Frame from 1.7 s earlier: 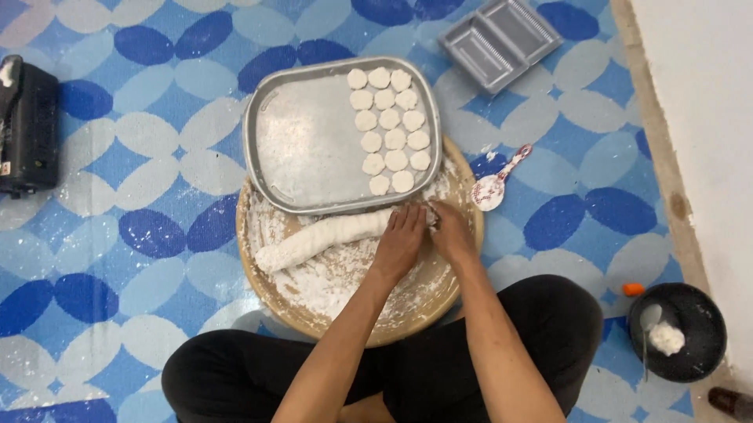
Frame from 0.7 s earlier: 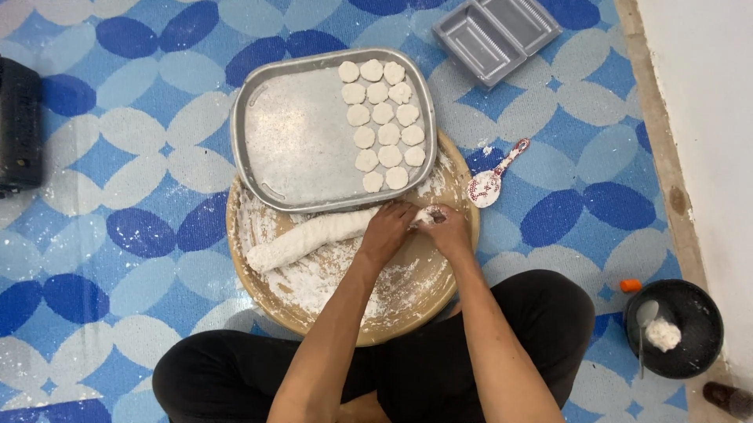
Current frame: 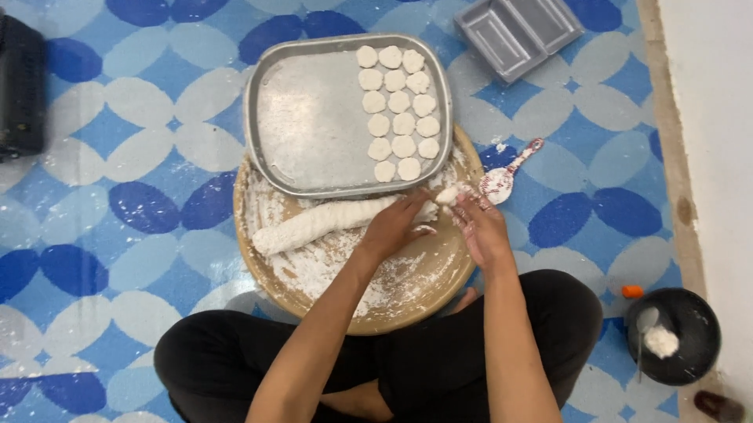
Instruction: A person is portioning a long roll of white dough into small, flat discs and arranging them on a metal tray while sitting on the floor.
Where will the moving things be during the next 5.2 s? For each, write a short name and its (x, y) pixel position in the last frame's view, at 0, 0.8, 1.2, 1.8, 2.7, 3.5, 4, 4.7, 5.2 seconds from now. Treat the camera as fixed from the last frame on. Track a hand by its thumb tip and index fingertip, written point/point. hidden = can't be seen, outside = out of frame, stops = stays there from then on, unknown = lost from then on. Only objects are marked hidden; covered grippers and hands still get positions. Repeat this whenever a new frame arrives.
small white dough piece: (447, 195) (327, 256) (309, 273) (285, 260) (272, 258) (259, 257) (266, 259) (325, 254) (321, 254)
left hand: (431, 234)/(431, 191) (319, 257)/(317, 246) (300, 251)/(311, 249) (271, 248)/(277, 238) (232, 243)/(266, 225) (262, 237)/(256, 238) (268, 239)/(264, 236) (319, 258)/(304, 227) (316, 244)/(315, 238)
right hand: (460, 196)/(464, 192) (360, 279)/(361, 246) (339, 293)/(346, 253) (317, 301)/(307, 273) (346, 293)/(322, 275) (365, 286)/(325, 276) (345, 289)/(313, 278) (386, 290)/(365, 263) (389, 292)/(374, 257)

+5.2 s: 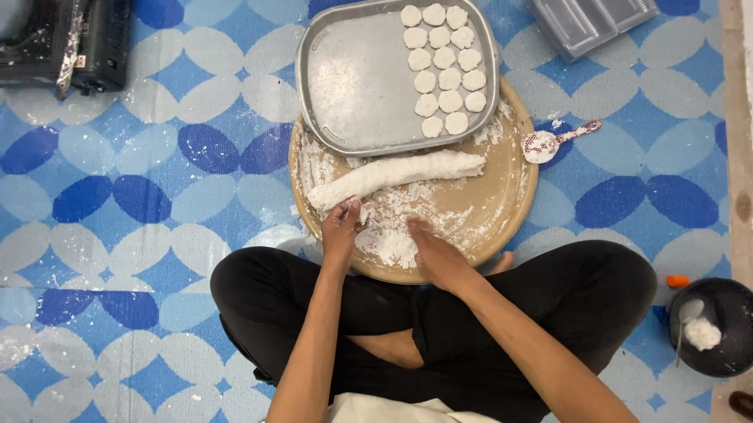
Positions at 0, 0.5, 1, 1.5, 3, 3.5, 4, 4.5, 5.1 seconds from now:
small white dough piece: (360, 215) (360, 215) (372, 221) (406, 227) (390, 228) (395, 224) (405, 224) stops
left hand: (357, 204)/(356, 200) (360, 204)/(357, 203) (377, 219)/(371, 210) (363, 209)/(392, 225) (385, 218)/(388, 226) (399, 229)/(391, 221) (407, 242)/(400, 217) (399, 235)/(391, 223) (392, 226)/(394, 221)
right hand: (422, 256)/(410, 222) (417, 263)/(397, 237) (410, 250)/(396, 231) (408, 238)/(403, 222) (397, 235)/(393, 216) (406, 224)/(411, 208) (411, 224)/(413, 216) (405, 238)/(406, 217) (415, 223)/(418, 204)

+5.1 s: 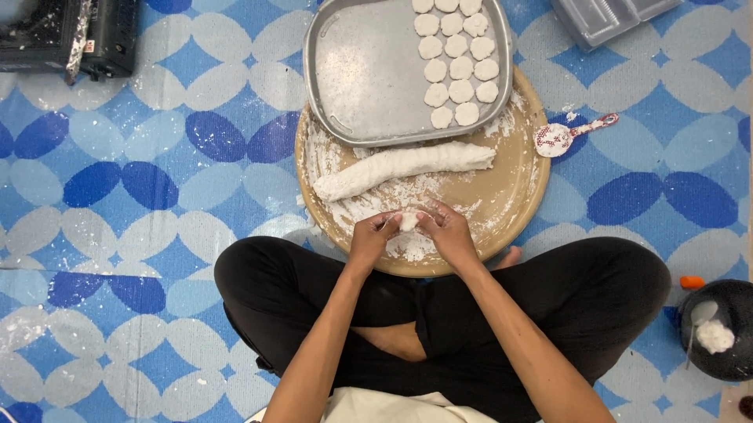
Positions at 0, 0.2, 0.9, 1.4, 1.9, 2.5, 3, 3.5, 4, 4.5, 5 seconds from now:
right hand: (422, 217)/(426, 197) (423, 220)/(434, 191) (415, 233)/(414, 205) (422, 211)/(421, 208) (436, 200)/(419, 208) (413, 224)/(415, 215) (415, 220)/(415, 209) (415, 217)/(414, 209) (415, 222)/(416, 209) (412, 219)/(414, 214) (418, 212)/(419, 208)

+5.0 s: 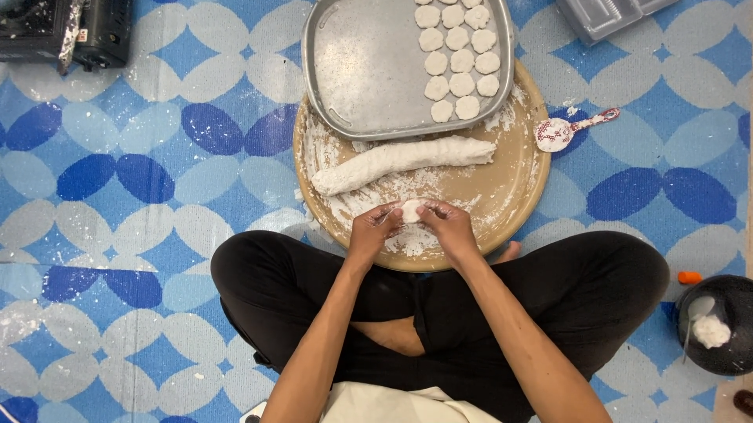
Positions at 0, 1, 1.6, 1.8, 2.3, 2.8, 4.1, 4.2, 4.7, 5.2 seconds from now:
left hand: (399, 213)/(397, 206) (405, 218)/(402, 213) (402, 215)/(404, 207) (404, 220)/(406, 216) (407, 219)/(408, 217) (403, 218)/(396, 207) (403, 221)/(400, 208) (403, 219)/(399, 209) (390, 206)/(397, 206) (403, 209)/(400, 198)

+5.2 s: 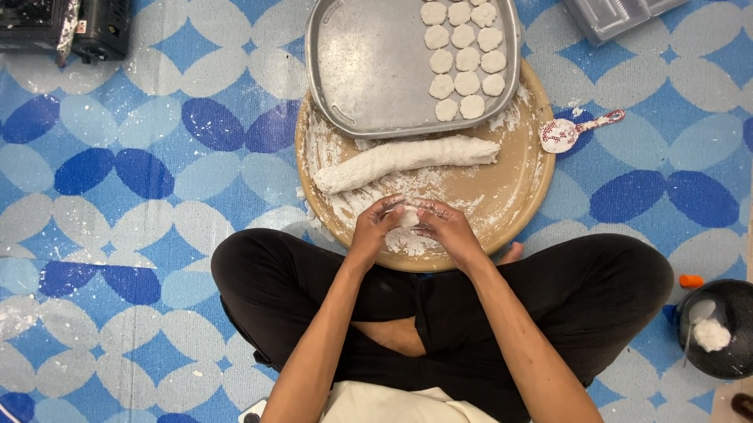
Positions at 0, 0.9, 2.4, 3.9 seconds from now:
left hand: (404, 209)/(401, 197) (409, 218)/(406, 213) (400, 214)/(398, 208) (409, 215)/(399, 199)

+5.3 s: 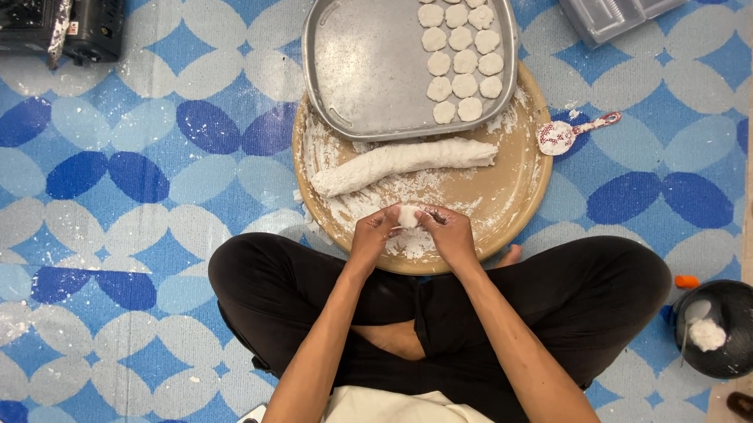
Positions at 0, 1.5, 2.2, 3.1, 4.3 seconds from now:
left hand: (398, 211)/(402, 207) (410, 224)/(408, 209) (401, 222)/(399, 214) (404, 228)/(393, 211) (398, 225)/(398, 218)

